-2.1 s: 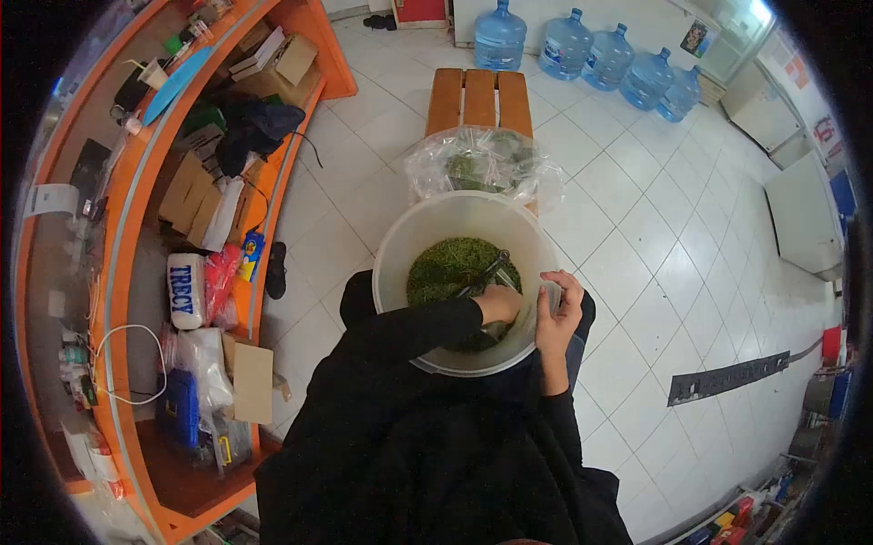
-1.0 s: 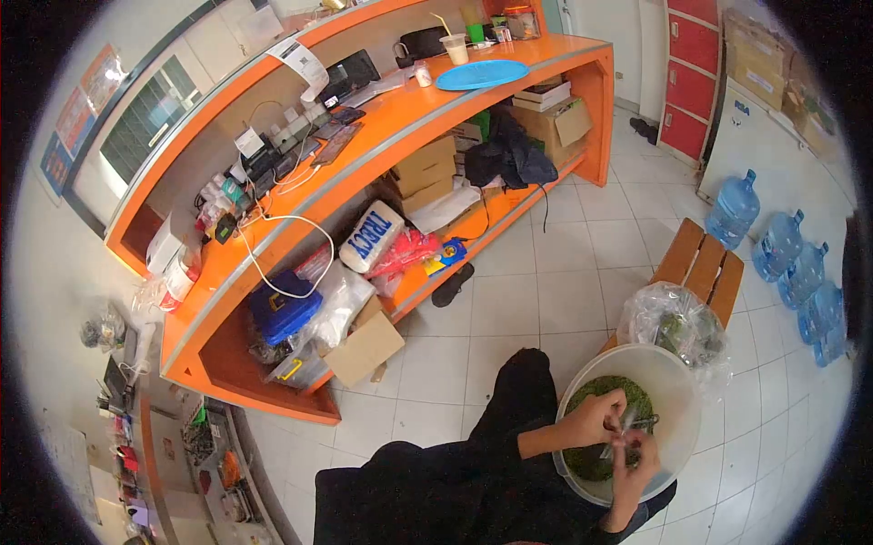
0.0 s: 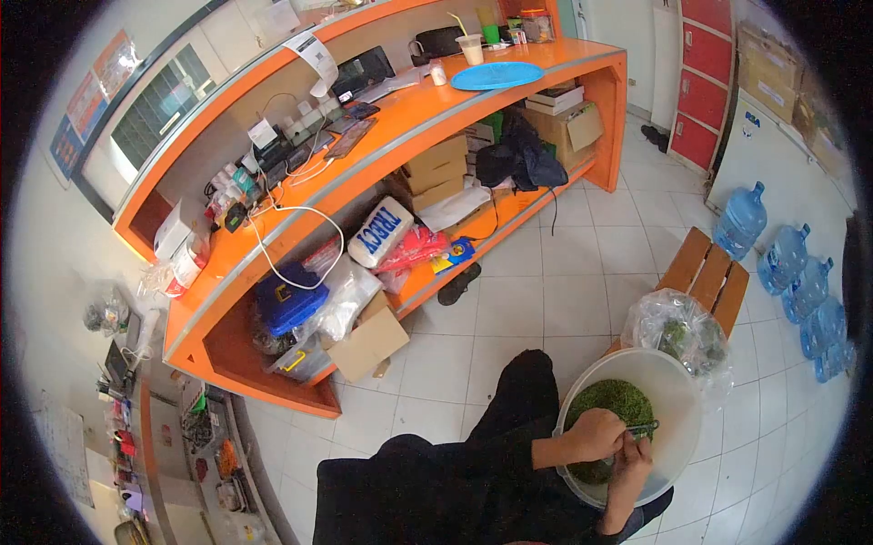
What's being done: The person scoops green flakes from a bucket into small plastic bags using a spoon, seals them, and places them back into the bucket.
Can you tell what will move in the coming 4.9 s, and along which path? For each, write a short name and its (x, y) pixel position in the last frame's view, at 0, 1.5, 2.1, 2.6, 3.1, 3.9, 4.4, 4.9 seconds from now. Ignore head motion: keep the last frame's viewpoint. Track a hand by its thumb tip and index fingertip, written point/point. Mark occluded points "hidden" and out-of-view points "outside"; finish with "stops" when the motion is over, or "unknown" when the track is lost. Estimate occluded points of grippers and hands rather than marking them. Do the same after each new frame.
black long-handled spoon: (638, 428) (613, 425) (628, 425) (642, 452) (617, 423) (604, 384) (641, 414) (642, 458)
small clear plastic bag: (618, 450) (676, 465) (675, 468) (677, 466) (677, 463) (669, 461) (645, 457) (650, 448)
left hand: (619, 440)/(613, 435) (622, 422)/(624, 418) (624, 436)/(622, 423) (639, 464)/(638, 457) (621, 430)/(612, 435) (606, 381)/(602, 389) (638, 388)/(635, 391) (620, 445)/(621, 442)
right hand: (622, 451)/(631, 430) (666, 454)/(701, 446) (666, 457)/(700, 448) (669, 456)/(701, 448) (665, 455)/(702, 447) (653, 457)/(687, 443) (629, 458)/(683, 431) (630, 458)/(680, 431)

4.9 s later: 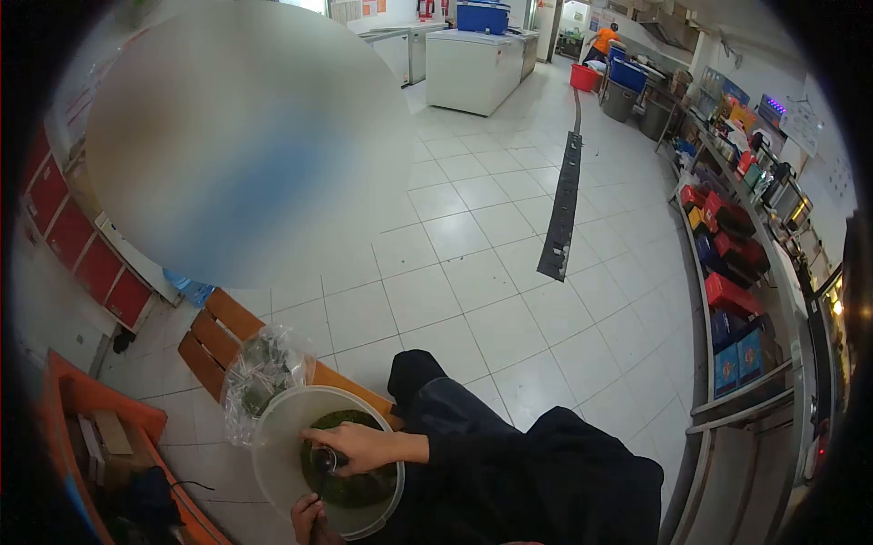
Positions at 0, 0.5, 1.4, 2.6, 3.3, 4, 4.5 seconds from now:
black long-handled spoon: (319, 493) (335, 506) hidden hidden hidden hidden hidden
small clear plastic bag: (326, 458) (328, 455) (321, 483) hidden hidden hidden hidden
small clear plastic bag: (369, 464) (369, 464) (369, 464) (369, 464) (370, 448) (326, 481) (329, 472)
left hand: (318, 510)/(318, 506) (349, 494)/(326, 476) (317, 486)/(283, 489) (252, 450)/(245, 443) (364, 449)/(363, 446) (342, 483)/(320, 485) (338, 481)/(322, 485)
right hand: (342, 473)/(302, 431) (342, 469)/(307, 424) (332, 472)/(327, 447) (343, 427)/(339, 424) (349, 430)/(346, 425) (338, 479)/(331, 471) (343, 470)/(328, 451)

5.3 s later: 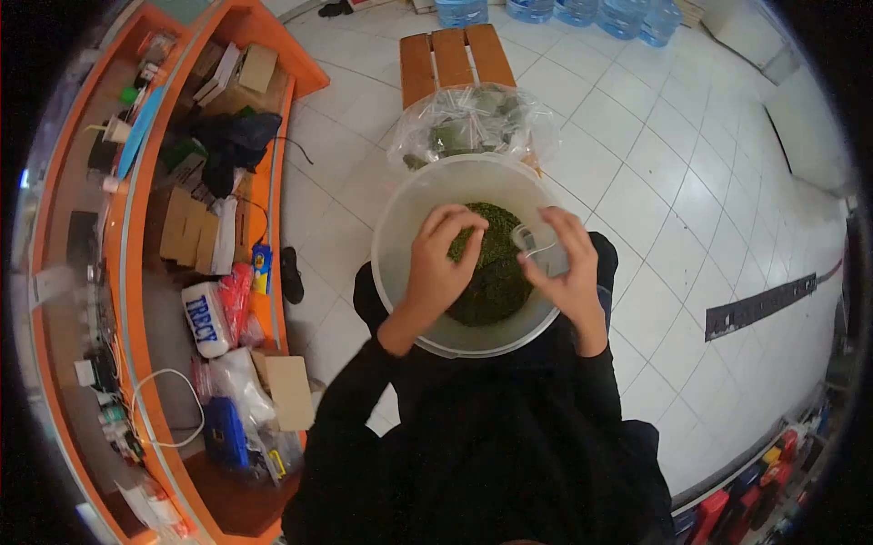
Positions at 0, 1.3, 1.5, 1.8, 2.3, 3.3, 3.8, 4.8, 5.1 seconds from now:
black long-handled spoon: hidden (494, 297) (469, 271) (455, 249) (394, 233) (511, 251) (494, 229) (486, 219) (486, 219)
small clear plastic bag: (536, 247) (561, 245) (559, 243) (548, 242) (509, 261) (495, 301) (507, 285) (478, 293) (494, 284)
left hand: (487, 245)/(485, 237) (496, 307)/(501, 303) (478, 290)/(476, 294) (467, 265)/(467, 273) (398, 235)/(409, 239) (463, 300)/(450, 274) (470, 279)/(471, 265) (481, 286)/(470, 278) (475, 275)/(465, 248)
right hand: (525, 262)/(539, 218) (542, 242)/(567, 209) (535, 246)/(578, 205) (527, 253)/(586, 207) (509, 280)/(528, 208) (482, 291)/(530, 230) (534, 260)/(545, 226) (499, 296)/(515, 278) (515, 288)/(537, 280)

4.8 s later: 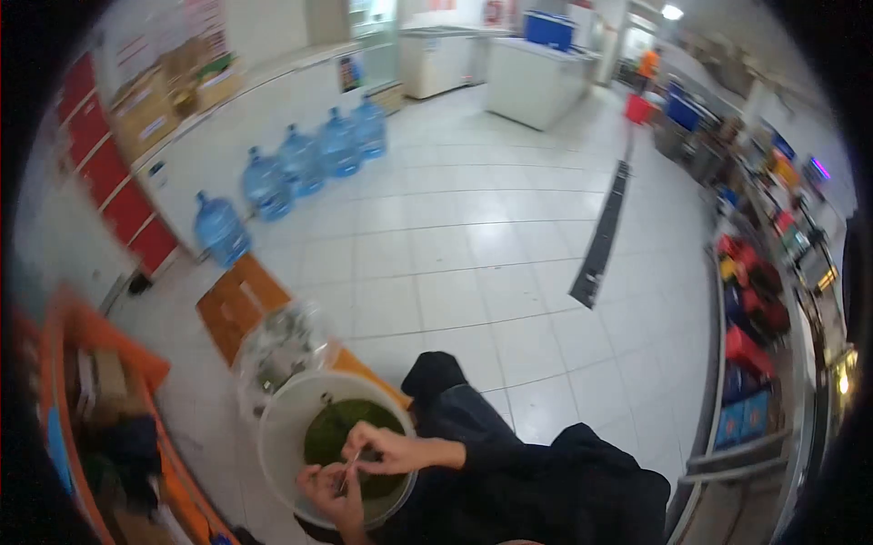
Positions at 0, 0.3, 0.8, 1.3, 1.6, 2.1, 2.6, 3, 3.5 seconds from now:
translucent white bucket of green flakes: (338, 448) (338, 448) (338, 448) (338, 448) (335, 448) (319, 434) (334, 431) (400, 395) (462, 399)
left hand: (349, 470)/(338, 471) (343, 465)/(321, 455) (160, 496)/(148, 486) (292, 479)/(283, 471) (300, 506)/(286, 499) (282, 461)/(277, 459) (305, 492)/(270, 478) (246, 460)/(248, 458) (330, 463)/(318, 465)
right hand: (360, 468)/(357, 451) (363, 457)/(369, 442) (361, 447)/(360, 429) (364, 444)/(366, 433) (355, 434)/(356, 405) (331, 420)/(322, 382) (344, 369)/(341, 336) (330, 347)/(339, 336) (382, 341)/(383, 313)

